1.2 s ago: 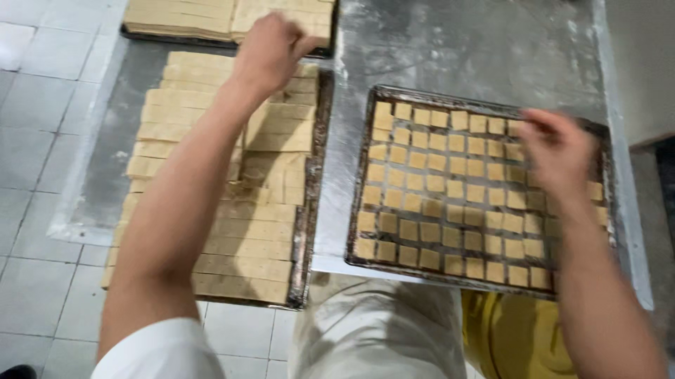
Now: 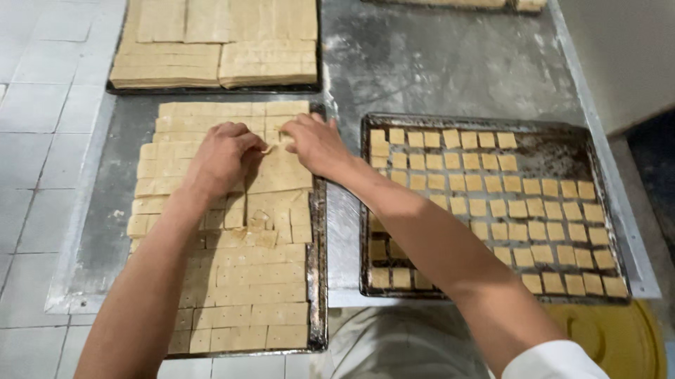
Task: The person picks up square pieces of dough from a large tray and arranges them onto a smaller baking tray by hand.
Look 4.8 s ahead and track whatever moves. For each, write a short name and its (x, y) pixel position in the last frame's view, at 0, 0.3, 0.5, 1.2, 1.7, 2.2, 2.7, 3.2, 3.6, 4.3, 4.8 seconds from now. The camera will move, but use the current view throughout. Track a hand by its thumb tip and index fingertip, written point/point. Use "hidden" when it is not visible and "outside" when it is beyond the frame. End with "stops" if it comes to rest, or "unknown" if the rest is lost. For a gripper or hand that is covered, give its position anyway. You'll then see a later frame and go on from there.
square dough piece: hidden (280, 154) (315, 159) (592, 174) (585, 173) (585, 173) (585, 173) (582, 162) (587, 171) (582, 170) (574, 173)
square dough piece: hidden hidden (306, 150) (486, 142) (600, 137) (558, 144) stops
square dough piece: hidden (268, 155) (278, 139) (576, 163) (564, 170) (560, 170) (557, 170) stops
left hand: (257, 153)/(262, 148) (249, 161)/(254, 151) (273, 144)/(273, 140) (566, 166)/(581, 157) (573, 167)/(571, 158) (557, 152)/(562, 136) (556, 146)/(561, 130) (564, 174)/(569, 158) (558, 175)/(555, 161) (565, 171)/(566, 151) (292, 139)/(297, 139)
right hand: (285, 146)/(289, 145) (287, 143)/(286, 139) (325, 151)/(327, 147) (609, 170)/(610, 171) (615, 141)/(607, 144) (568, 154)/(572, 135) (585, 161)/(580, 150) (596, 171)/(597, 165) (591, 176)/(592, 162) (583, 166)/(587, 161) (571, 188)/(574, 188)

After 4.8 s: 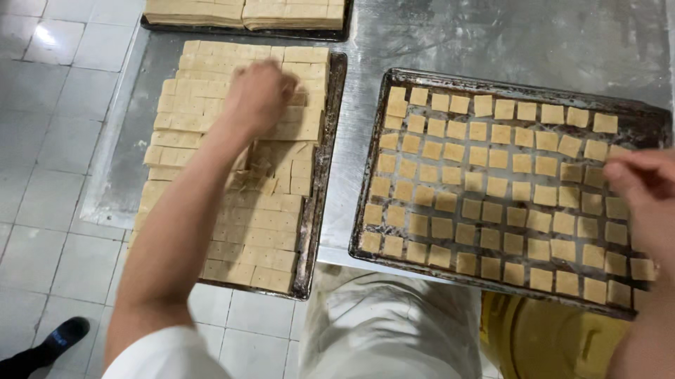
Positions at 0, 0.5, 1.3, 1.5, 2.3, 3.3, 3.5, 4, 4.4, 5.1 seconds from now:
square dough piece: hidden (298, 96) (298, 96) (298, 96) (298, 96) (338, 47) (513, 109) outside stops
square dough piece: hidden hidden hidden hidden hidden (330, 51) (507, 107) (663, 144) (673, 143) outside
left hand: (292, 90)/(299, 92) (282, 98)/(287, 100) (274, 85)/(274, 84) (277, 86)/(278, 82) (277, 89)/(281, 85) (327, 46)/(329, 44) (501, 100)/(505, 91) (672, 131)/(672, 130) (671, 131)/outside (635, 144)/(638, 117)
right hand: (607, 167)/(612, 168) (593, 226)/(599, 220) (669, 291)/(674, 286) (664, 296)/(673, 290) (633, 292)/(634, 291) (643, 236)/(649, 232) (599, 168)/(614, 140) outside outside outside

